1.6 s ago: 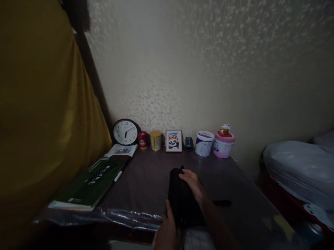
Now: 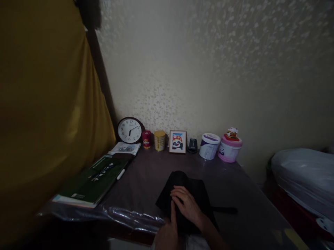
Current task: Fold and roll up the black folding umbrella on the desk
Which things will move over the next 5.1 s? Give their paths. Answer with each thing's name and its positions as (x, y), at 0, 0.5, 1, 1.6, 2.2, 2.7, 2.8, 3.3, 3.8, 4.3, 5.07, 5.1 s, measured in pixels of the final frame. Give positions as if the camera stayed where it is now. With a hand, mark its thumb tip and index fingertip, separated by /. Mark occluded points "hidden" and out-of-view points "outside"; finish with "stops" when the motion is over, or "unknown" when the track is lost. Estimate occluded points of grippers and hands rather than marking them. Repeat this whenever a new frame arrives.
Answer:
left hand: (175, 233)/(173, 203) (173, 231)/(172, 203) (174, 231)/(171, 204) (176, 235)/(170, 204) (176, 232)/(170, 204) (175, 234)/(168, 206) (175, 234)/(168, 208) (173, 237)/(164, 212) (175, 234)/(170, 202) (174, 235)/(167, 205) (174, 235)/(166, 208) (173, 235)/(166, 208)
right hand: (174, 196)/(169, 196) (176, 174)/(173, 173) (180, 193)/(175, 192) (204, 191)/(202, 192) (192, 178)/(189, 178) (174, 173)/(175, 171) (172, 174)/(173, 172) (168, 178)/(170, 173) (167, 179)/(168, 174) (172, 193)/(168, 189) (165, 195)/(162, 198) (164, 198)/(160, 201)

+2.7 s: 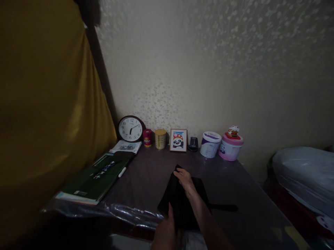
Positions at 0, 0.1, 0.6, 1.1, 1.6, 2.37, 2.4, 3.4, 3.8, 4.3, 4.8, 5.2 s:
left hand: (176, 231)/(169, 203) (175, 231)/(169, 206) (173, 234)/(165, 209) (176, 231)/(171, 200) (175, 232)/(168, 202) (174, 232)/(167, 205) (174, 232)/(167, 205) (175, 229)/(165, 207) stops
right hand: (175, 171)/(175, 169) (173, 173)/(174, 170) (169, 176)/(171, 171) (168, 178)/(169, 172) (173, 191)/(168, 188) (166, 193)/(162, 195) (165, 196)/(161, 199) (185, 194)/(180, 189) (204, 190)/(202, 189) (200, 187)/(197, 188) (173, 173)/(173, 171) (168, 177)/(169, 174)

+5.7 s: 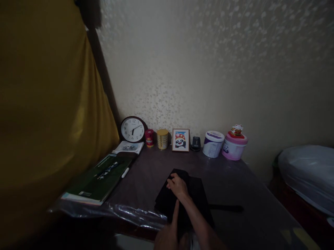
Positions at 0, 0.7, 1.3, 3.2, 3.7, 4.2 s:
black folding umbrella: (184, 200) (183, 199) (184, 199) hidden hidden (193, 203)
left hand: (182, 237)/(176, 202) (177, 231)/(169, 206) (177, 230)/(168, 207) unknown
right hand: (170, 179)/(169, 176) (174, 185)/(170, 184) (168, 192)/(164, 195) unknown

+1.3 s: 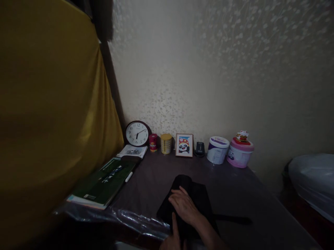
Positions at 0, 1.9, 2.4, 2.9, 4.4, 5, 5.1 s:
black folding umbrella: (188, 207) hidden hidden (197, 212) (190, 210) stops

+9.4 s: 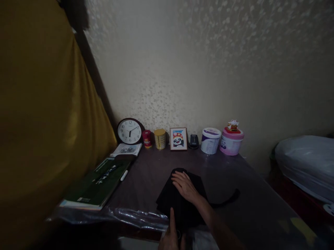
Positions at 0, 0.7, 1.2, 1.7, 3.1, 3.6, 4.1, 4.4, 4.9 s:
left hand: (180, 233)/(170, 210) (182, 237)/(172, 216) (179, 229)/(168, 210) (180, 229)/(169, 211) (180, 237)/(174, 208) (179, 232)/(170, 210) (179, 231)/(169, 211) (179, 234)/(168, 214) (172, 212)/(174, 203)
right hand: (175, 183)/(171, 180) (168, 216)/(161, 226) (208, 193)/(205, 192) (201, 188)/(201, 195) (170, 181)/(171, 176) (177, 193)/(172, 191) (174, 175)/(172, 170) (172, 210)/(165, 205) (173, 223)/(164, 212)

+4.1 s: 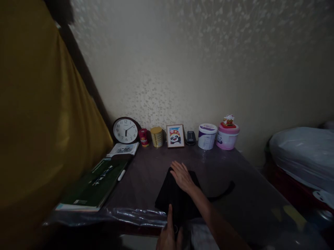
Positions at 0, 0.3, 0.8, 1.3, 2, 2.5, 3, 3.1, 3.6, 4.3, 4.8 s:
black folding umbrella: (180, 194) (181, 193) (183, 192) (185, 194) (185, 194) (199, 195) (182, 195) (181, 193) stops
left hand: (177, 226)/(168, 207) (177, 229)/(167, 210) (170, 208)/(172, 199) (178, 206)/(173, 195) (179, 219)/(167, 197) (184, 217)/(180, 203) (174, 213)/(172, 213) (175, 213)/(172, 209) (177, 216)/(167, 203) (175, 218)/(167, 200) (173, 222)/(161, 201)
right hand: (171, 172)/(169, 167) (170, 206)/(163, 202) (171, 218)/(162, 209) unknown

